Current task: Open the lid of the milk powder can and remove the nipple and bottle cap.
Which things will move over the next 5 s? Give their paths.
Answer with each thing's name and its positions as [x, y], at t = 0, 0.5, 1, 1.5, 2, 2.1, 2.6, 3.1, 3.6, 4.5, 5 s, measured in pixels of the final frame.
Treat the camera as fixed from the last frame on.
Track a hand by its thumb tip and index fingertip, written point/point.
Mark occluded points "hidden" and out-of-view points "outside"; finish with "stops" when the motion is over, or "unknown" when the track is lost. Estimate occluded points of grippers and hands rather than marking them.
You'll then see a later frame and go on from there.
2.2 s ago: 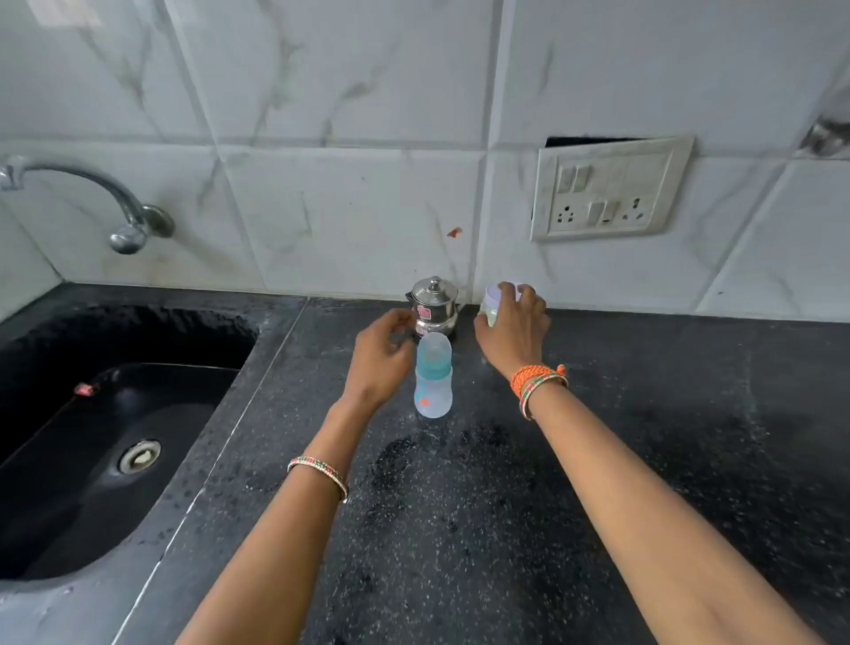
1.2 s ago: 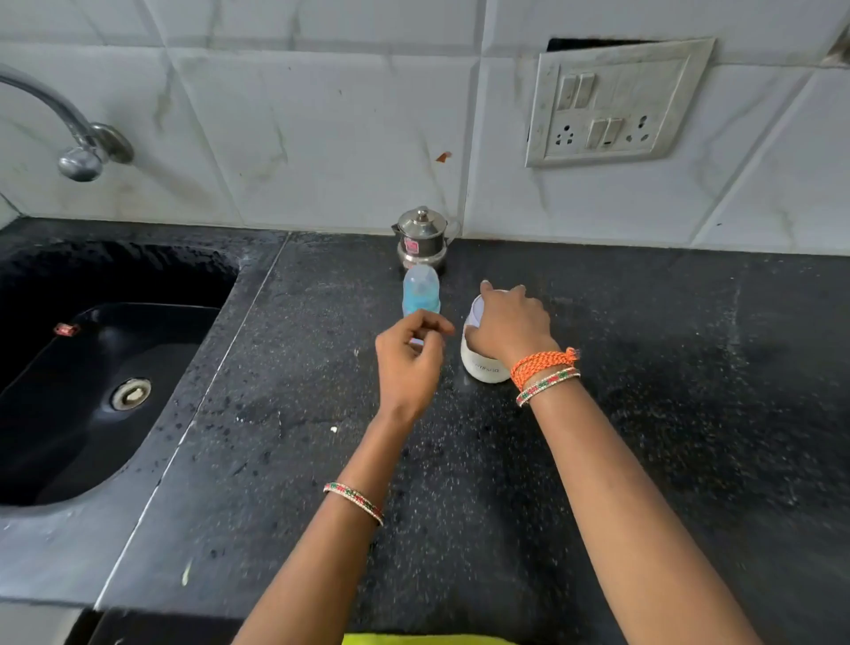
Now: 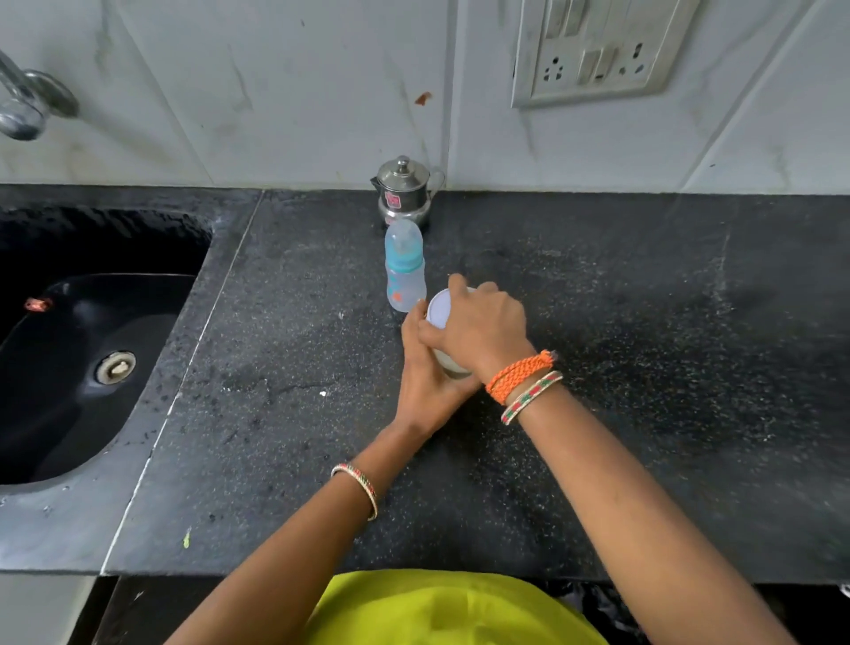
clear milk powder jar: [454, 352] [451, 353] [456, 350] [456, 352] [457, 354] [457, 356] [458, 339] [488, 304] stops
lavender jar lid: [445, 310] [448, 321] [447, 315] [445, 318] [447, 328] [442, 325] [476, 295] [510, 350] [473, 387] [473, 404] [473, 404]
baby bottle body: [405, 290] [405, 290] [405, 290] [405, 290] [405, 290] [405, 290] [405, 290] [405, 290] [405, 290] [342, 351] [325, 347]
clear bottle cap: [404, 238] [404, 238] [404, 238] [404, 238] [404, 238] [404, 238] [404, 238] [404, 238] [404, 238] [343, 294] [330, 307]
nipple with teal ring: [405, 258] [405, 258] [405, 258] [405, 258] [405, 258] [405, 258] [405, 258] [405, 258] [405, 258] [340, 322] [327, 334]
left hand: [497, 370]/[434, 306] [484, 368]/[450, 311] [482, 371]/[445, 304] [483, 373]/[445, 303] [482, 375]/[442, 306] [481, 372]/[442, 309] [483, 367]/[442, 306] [473, 358]/[449, 283] [390, 336]/[402, 308] [375, 332]/[356, 296] [353, 348]/[330, 317]
right hand: [420, 316]/[458, 282] [452, 352]/[418, 322] [430, 350]/[431, 281] [444, 340]/[438, 288] [462, 351]/[412, 310] [436, 361]/[403, 290] [447, 318]/[466, 271] [491, 340]/[529, 342] [454, 351]/[474, 358] [327, 322]/[319, 290] [284, 329]/[325, 295]

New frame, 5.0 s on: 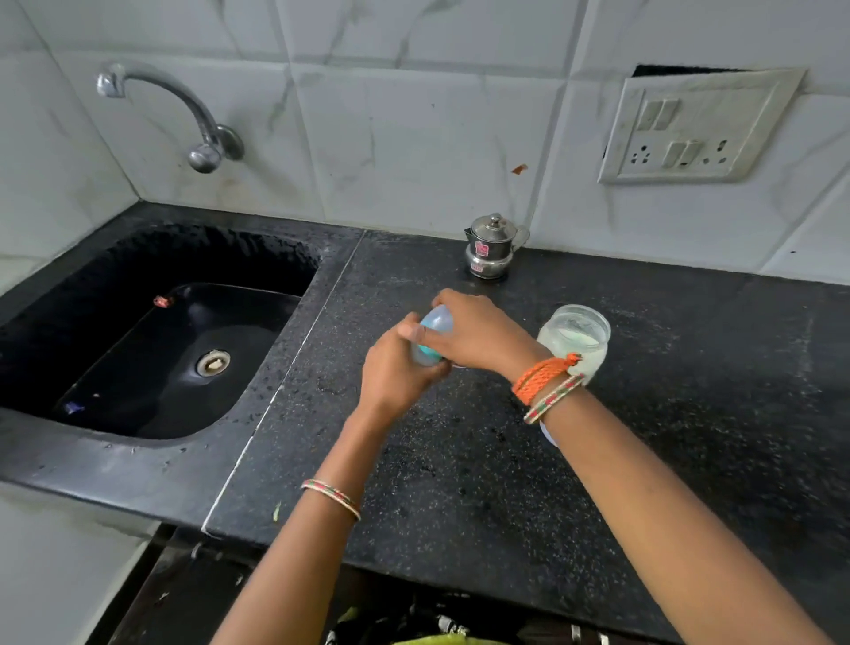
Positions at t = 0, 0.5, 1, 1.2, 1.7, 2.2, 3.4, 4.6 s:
baby bottle body: [421, 362] [416, 378] [411, 369] [414, 370] [423, 364] [431, 332] [457, 349] [460, 346]
clear bottle cap: [437, 324] [453, 330] [474, 289] [465, 326] hidden hidden hidden hidden
nipple with teal ring: [428, 348] [431, 342] [410, 318] [417, 325] [444, 334] [464, 315] [486, 298] [473, 283]
left hand: [450, 363]/[433, 335] [462, 372]/[459, 345] [435, 339]/[425, 324] [434, 350]/[419, 334] [452, 365]/[438, 334] [470, 349]/[453, 306] [482, 367]/[468, 356] [450, 305]/[491, 320]
right hand: [403, 334]/[432, 315] [445, 364]/[424, 332] [464, 296]/[487, 265] [468, 334]/[469, 303] [419, 324]/[451, 339] [451, 302]/[458, 321] [452, 293]/[479, 313] [469, 286]/[463, 283]

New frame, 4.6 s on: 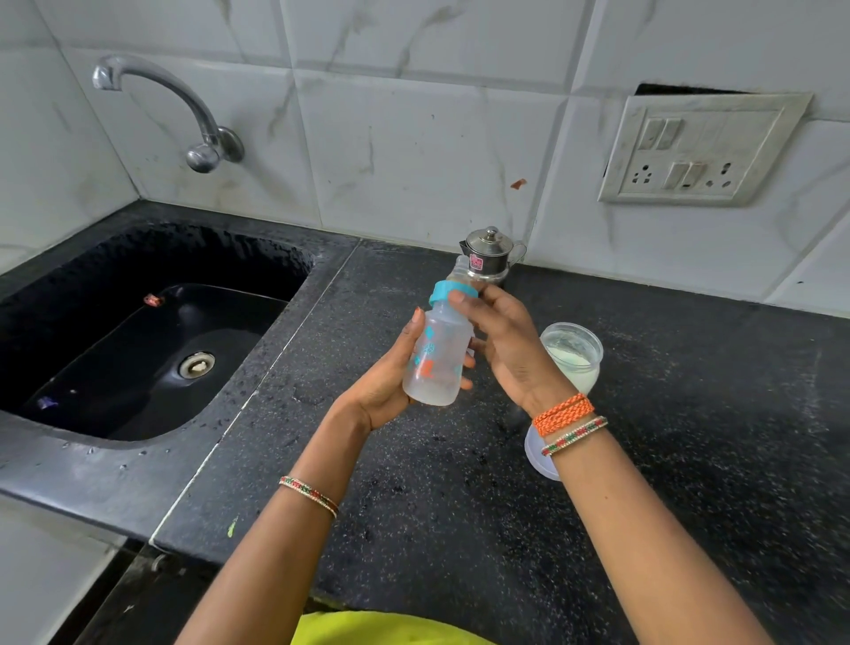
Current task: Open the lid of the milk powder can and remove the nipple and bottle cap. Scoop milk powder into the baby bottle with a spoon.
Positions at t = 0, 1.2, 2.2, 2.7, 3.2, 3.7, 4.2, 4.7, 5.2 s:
baby bottle body: [438, 356] [413, 381] stops
nipple with teal ring: [454, 290] [476, 400] stops
mint green measuring spoon: hidden hidden [569, 344] [562, 350] [573, 350] [587, 350] [587, 351] [584, 351] [571, 353]
left hand: [428, 311]/[474, 332] [453, 305]/[439, 270] [558, 383]/[540, 330] [555, 383]/[548, 335] [552, 384]/[544, 338] [552, 385]/[541, 340] [542, 379]/[529, 335] [512, 351]/[512, 316] [498, 368]/[505, 330]
right hand: [450, 293]/[446, 290] [533, 324]/[534, 325] [594, 337]/[600, 332] [587, 345]/[585, 344] [598, 336]/[591, 347] [627, 354]/[622, 354] [624, 355]/[621, 353] [621, 348]/[616, 355] [592, 341]/[588, 353]

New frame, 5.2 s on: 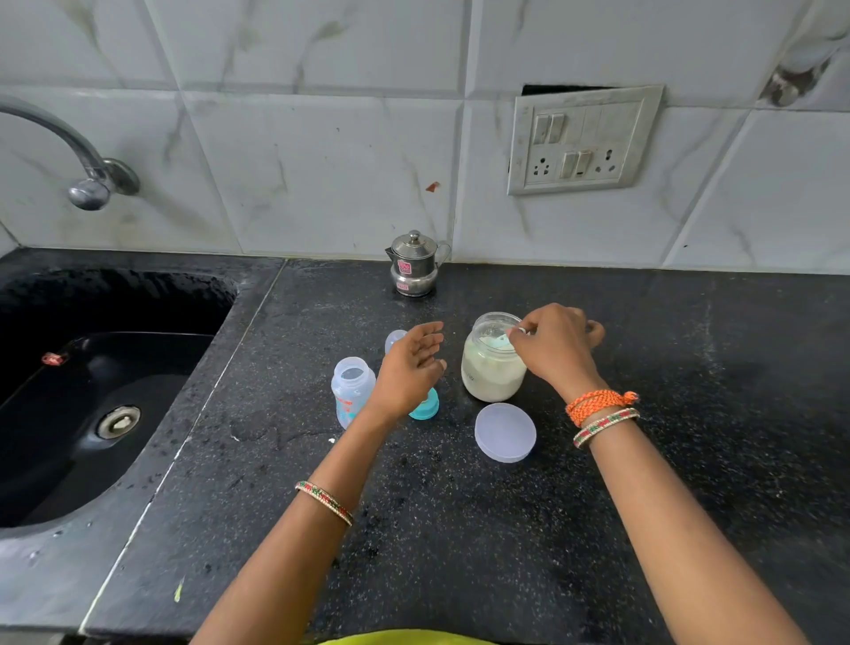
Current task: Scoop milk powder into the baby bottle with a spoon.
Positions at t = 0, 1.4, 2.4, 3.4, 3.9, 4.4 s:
baby bottle body: [352, 391] [352, 391] [360, 400] [360, 399] [364, 395] [421, 347]
mint green measuring spoon: [502, 340] [367, 340] [355, 372] [357, 371] [477, 299] [503, 339]
left hand: [437, 366]/[438, 329] [309, 396]/[305, 347] [379, 406]/[356, 378] [378, 407]/[355, 381] [393, 401]/[361, 348] [443, 356]/[409, 290]
right hand: [519, 326]/[517, 337] [404, 316]/[400, 325] [381, 373]/[377, 374] [387, 381]/[386, 382] [513, 288]/[504, 294] [525, 324]/[517, 332]

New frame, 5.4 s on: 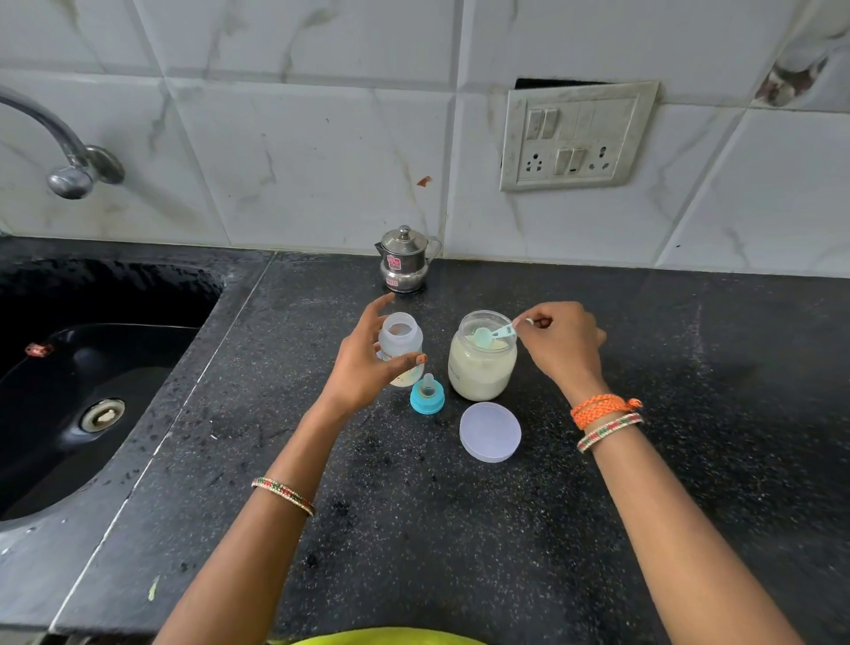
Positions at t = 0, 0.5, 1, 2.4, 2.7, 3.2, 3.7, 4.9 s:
baby bottle body: [401, 350] [389, 352] [396, 349] [388, 359] [389, 357] [377, 361] [374, 365] [366, 381]
mint green measuring spoon: [494, 334] [486, 337] [492, 322] [498, 339] [494, 314] [397, 324] [385, 326] [488, 322]
left hand: [422, 358]/[392, 296] [412, 359]/[383, 298] [418, 358]/[388, 296] [410, 370]/[382, 307] [412, 368]/[384, 304] [402, 365]/[370, 297] [396, 365]/[364, 303] [440, 341]/[436, 285]
right hand: [521, 316]/[511, 323] [501, 322]/[496, 328] [524, 310]/[519, 313] [529, 327]/[520, 331] [530, 308]/[524, 307] [423, 307]/[415, 310] [407, 325]/[400, 322] [482, 319]/[494, 342]

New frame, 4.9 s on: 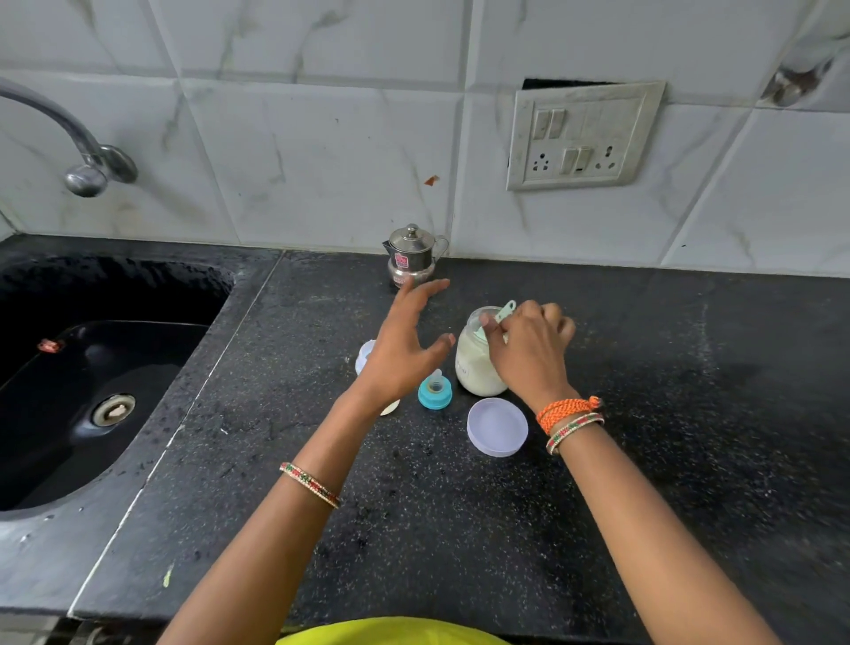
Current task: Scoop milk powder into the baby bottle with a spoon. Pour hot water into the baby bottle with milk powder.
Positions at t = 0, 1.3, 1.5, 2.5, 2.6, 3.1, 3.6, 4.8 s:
baby bottle body: [371, 370] [371, 370] [371, 370] [371, 370] [371, 370] [374, 363] [363, 330] [364, 338]
mint green measuring spoon: [495, 319] [497, 348] [497, 348] hidden hidden hidden hidden hidden
small steel lidded pot: [410, 257] [410, 257] [409, 256] [410, 250] [418, 265] [428, 307] [425, 280] [422, 262]
left hand: [450, 335]/[446, 280] [372, 257]/[372, 225] [369, 262]/[371, 237] [374, 329]/[345, 278] [373, 376]/[340, 327] [392, 369]/[371, 337] [388, 336]/[365, 295] [387, 343]/[364, 306]
right hand: [490, 314]/[502, 337] [440, 246]/[454, 226] [425, 258]/[437, 241] [439, 252]/[462, 252] [452, 261]/[473, 260] [446, 274]/[459, 270] [418, 240]/[433, 229] [403, 224]/[408, 207]

